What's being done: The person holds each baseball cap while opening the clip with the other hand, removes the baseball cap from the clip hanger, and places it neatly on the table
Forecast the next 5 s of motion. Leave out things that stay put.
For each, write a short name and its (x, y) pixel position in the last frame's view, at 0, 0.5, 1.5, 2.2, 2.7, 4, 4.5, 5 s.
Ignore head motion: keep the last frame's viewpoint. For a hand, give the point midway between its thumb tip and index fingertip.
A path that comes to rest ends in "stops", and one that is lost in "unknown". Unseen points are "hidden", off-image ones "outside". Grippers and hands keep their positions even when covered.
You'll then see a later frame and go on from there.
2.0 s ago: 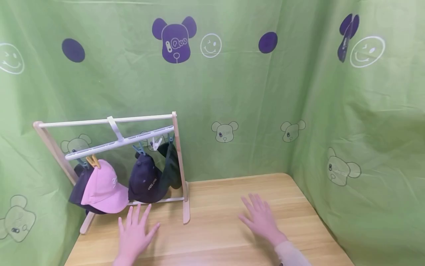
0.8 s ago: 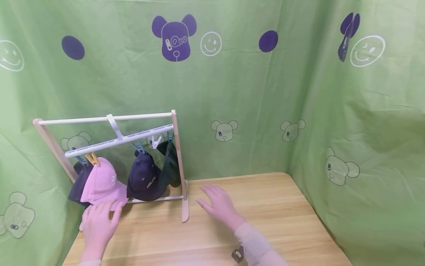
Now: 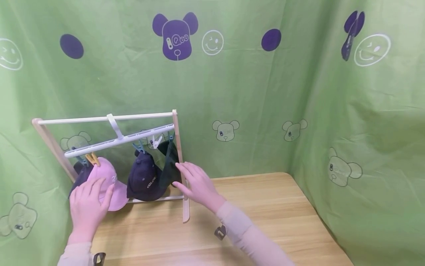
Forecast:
wooden rack with white rails: (106, 119) (106, 119) (106, 119) (106, 119) (107, 118) (108, 119) (111, 119) (118, 119)
pale blue clip hanger: (121, 140) (121, 140) (121, 140) (121, 140) (121, 140) (122, 140) (123, 140) (130, 140)
black cap with white COLORADO lettering: (80, 177) (80, 177) (80, 177) (80, 177) (80, 177) (88, 173) (88, 178) (94, 178)
left hand: (120, 182) (113, 170) (100, 135) (97, 116) (95, 113) (95, 116) (97, 117) (104, 116)
right hand: (186, 173) (177, 159) (161, 128) (154, 120) (152, 123) (155, 124) (157, 124) (164, 123)

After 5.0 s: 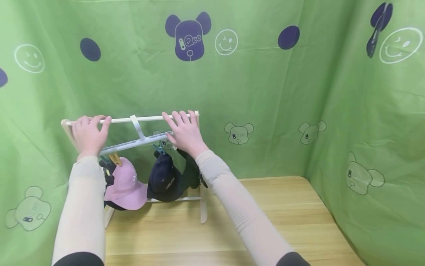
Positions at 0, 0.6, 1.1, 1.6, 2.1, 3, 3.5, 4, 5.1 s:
wooden rack with white rails: (131, 120) (140, 120) (149, 120) (160, 120) (171, 119) (194, 116) (202, 115) (211, 115) (216, 115)
pale blue clip hanger: (143, 141) (151, 142) (159, 142) (170, 142) (179, 140) (199, 138) (206, 138) (214, 137) (219, 137)
black cap with white COLORADO lettering: (109, 179) (117, 184) (124, 186) (132, 186) (141, 185) (159, 183) (162, 183) (169, 181) (176, 181)
left hand: (119, 117) (127, 118) (135, 117) (145, 117) (155, 116) (177, 115) (183, 117) (192, 116) (198, 117)
right hand: (176, 124) (185, 123) (195, 122) (206, 121) (216, 120) (239, 117) (246, 116) (255, 115) (258, 112)

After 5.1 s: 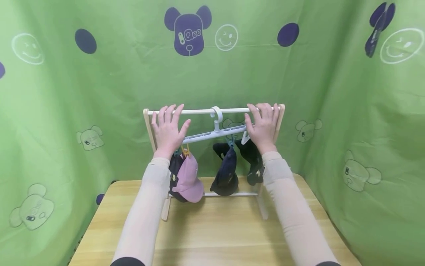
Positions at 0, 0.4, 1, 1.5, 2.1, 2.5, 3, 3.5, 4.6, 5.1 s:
black cap with white COLORADO lettering: (175, 175) (177, 176) (177, 177) (177, 177) (177, 177) (177, 177) (177, 177) (179, 175) (180, 194) (181, 199)
left hand: (196, 112) (197, 112) (196, 123) (192, 138) (186, 157) (188, 166) (191, 170) (193, 171) (190, 181) (190, 187)
right hand: (257, 109) (257, 110) (260, 114) (261, 128) (254, 148) (246, 153) (235, 156) (217, 160) (193, 168) (197, 165)

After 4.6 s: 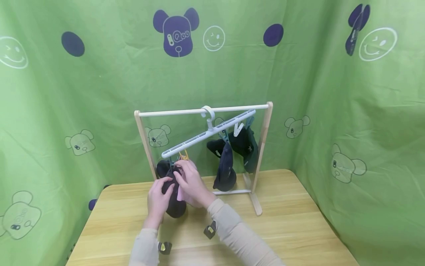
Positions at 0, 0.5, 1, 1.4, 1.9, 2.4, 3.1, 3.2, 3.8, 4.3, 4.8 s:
black cap with white COLORADO lettering: (173, 191) (174, 197) (173, 202) (173, 204) (171, 205) (172, 206) (172, 207) (172, 207) (175, 208) (176, 208) (165, 209)
left hand: (184, 180) (183, 186) (183, 190) (179, 193) (174, 194) (174, 194) (175, 194) (177, 194) (182, 194) (181, 194) (170, 196)

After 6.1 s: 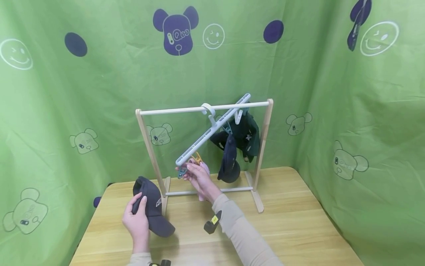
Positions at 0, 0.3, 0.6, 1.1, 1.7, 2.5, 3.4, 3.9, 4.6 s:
black cap with white COLORADO lettering: (151, 205) (147, 206) (142, 206) (134, 211) (125, 221) (124, 227) (116, 235) (114, 236) (112, 234)
left hand: (155, 193) (151, 193) (145, 194) (137, 200) (121, 214) (117, 226) (107, 243) (106, 249) (107, 248)

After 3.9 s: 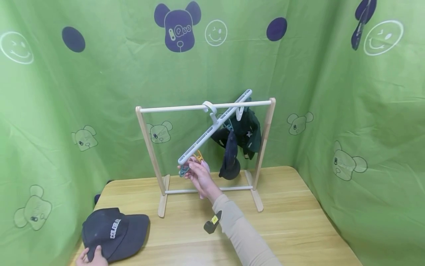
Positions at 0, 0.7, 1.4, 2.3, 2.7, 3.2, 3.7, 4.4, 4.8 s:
left hand: (105, 247) (107, 245) (111, 247) (111, 248) (108, 248) (106, 249) (110, 251) (117, 237) (126, 221)

